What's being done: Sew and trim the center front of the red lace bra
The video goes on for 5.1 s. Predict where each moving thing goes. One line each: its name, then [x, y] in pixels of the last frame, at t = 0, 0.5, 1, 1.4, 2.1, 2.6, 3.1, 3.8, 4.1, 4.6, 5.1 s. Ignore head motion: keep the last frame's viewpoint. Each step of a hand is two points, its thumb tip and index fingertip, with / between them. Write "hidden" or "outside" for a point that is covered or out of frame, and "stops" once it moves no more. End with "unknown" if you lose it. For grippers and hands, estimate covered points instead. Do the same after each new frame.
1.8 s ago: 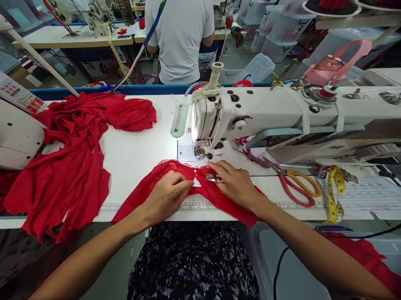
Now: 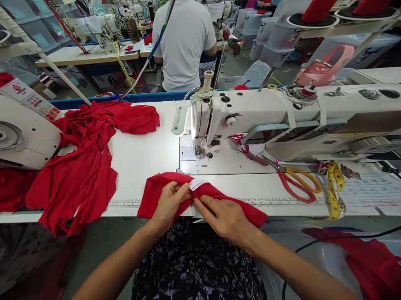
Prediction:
small thread snips: [199, 220] [210, 194] [208, 186] [211, 176] [205, 187] [210, 190] [212, 188] [211, 185] [213, 182] [232, 157] [239, 161]
left hand: [192, 182]/[192, 184] [192, 188]/[198, 176] [189, 191]/[199, 182] [193, 190]/[202, 184] [189, 192]/[198, 183] [187, 191]/[196, 180] [186, 192]/[197, 184] [186, 192]/[197, 184] [186, 191]/[197, 185] [187, 194]/[197, 185] [195, 190]/[195, 170]
right hand: [210, 205]/[198, 198] [215, 192]/[204, 182] [211, 181]/[202, 179] [208, 174]/[199, 172] [213, 177]/[197, 177] [213, 176]/[197, 176] [217, 177]/[199, 175] [217, 178]/[199, 172] [216, 178]/[199, 173] [228, 161]/[230, 151] [204, 192]/[198, 172]

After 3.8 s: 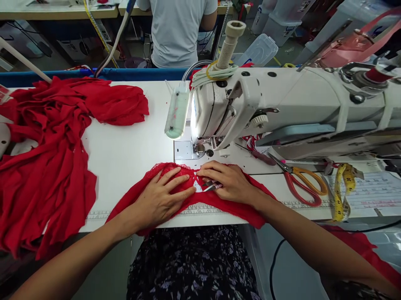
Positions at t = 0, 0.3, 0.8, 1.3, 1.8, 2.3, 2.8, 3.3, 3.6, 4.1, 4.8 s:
red lace bra: [195, 193] [196, 193] [199, 195] [197, 195] [196, 190] [197, 188] [197, 188] [197, 188] [197, 189] [199, 190] [188, 220]
small thread snips: [211, 187] [213, 185] [236, 156] [243, 160] stops
left hand: [182, 199]/[195, 190] [182, 199]/[196, 191] [184, 204]/[195, 192] [193, 198]/[193, 174] [191, 194]/[190, 164] [191, 195]/[196, 179] [191, 195]/[197, 180] [191, 194]/[196, 180] [190, 194]/[197, 181] [193, 182]/[196, 170] [183, 181]/[190, 183]
right hand: [219, 182]/[198, 176] [218, 181]/[198, 176] [232, 161]/[234, 149] [204, 200]/[198, 177] [205, 198]/[202, 171] [207, 198]/[202, 170] [206, 198]/[203, 171] [206, 198]/[202, 171] [206, 198]/[201, 171] [223, 171]/[220, 161] [209, 244]/[200, 237]

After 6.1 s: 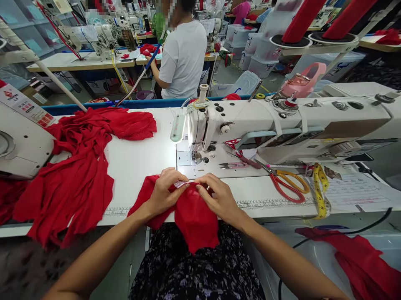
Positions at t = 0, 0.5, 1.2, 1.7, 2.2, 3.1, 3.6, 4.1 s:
red lace bra: [189, 207] [191, 202] [208, 211] [190, 190] [195, 191] stops
left hand: [187, 183]/[188, 184] [188, 172]/[186, 182] [168, 209]/[161, 205] [176, 182]/[182, 174] [192, 211]/[197, 196] [191, 208]/[190, 187] [190, 207]/[191, 185] [194, 201]/[192, 184]
right hand: [200, 185]/[196, 186] [197, 178]/[198, 183] [273, 193]/[264, 187] [215, 186]/[202, 180] [198, 180]/[188, 181] [197, 186]/[190, 185] [197, 185]/[193, 185] [202, 179]/[192, 178]

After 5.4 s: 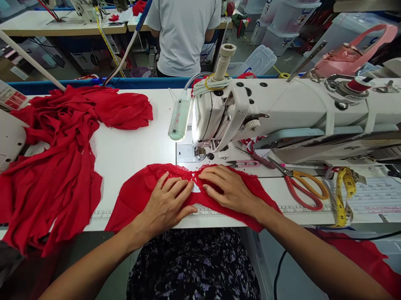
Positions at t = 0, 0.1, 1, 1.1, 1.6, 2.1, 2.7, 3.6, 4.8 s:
red lace bra: [196, 193] [196, 193] [197, 193] [197, 193] [199, 194] [203, 188] [192, 222] stops
small thread snips: [243, 163] [243, 163] [243, 163] [243, 163] [243, 163] [243, 163] [243, 163] [234, 168] [216, 195]
left hand: [196, 208]/[194, 182] [196, 208]/[195, 183] [195, 207]/[197, 185] [196, 207]/[197, 185] [193, 193]/[197, 179] [193, 179]/[192, 184] [192, 206]/[201, 205] [194, 194]/[193, 202] [195, 193]/[193, 202]
right hand: [206, 186]/[197, 180] [207, 184]/[198, 180] [208, 184]/[199, 180] [208, 184]/[200, 180] [210, 177]/[206, 173] [215, 185]/[210, 181] [215, 193]/[208, 190] [242, 173]/[235, 173] [214, 199]/[220, 199]

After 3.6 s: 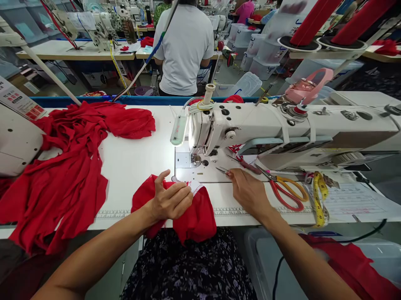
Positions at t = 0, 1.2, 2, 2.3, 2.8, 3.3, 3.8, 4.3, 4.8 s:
small thread snips: [225, 172] [209, 194] [208, 193] [207, 193] [208, 192] [207, 194] [206, 194] [205, 193] [207, 196]
right hand: [231, 175]/[226, 176] [207, 196]/[213, 197] [207, 196]/[211, 196] [206, 197]/[210, 196] [207, 196]/[211, 200] stops

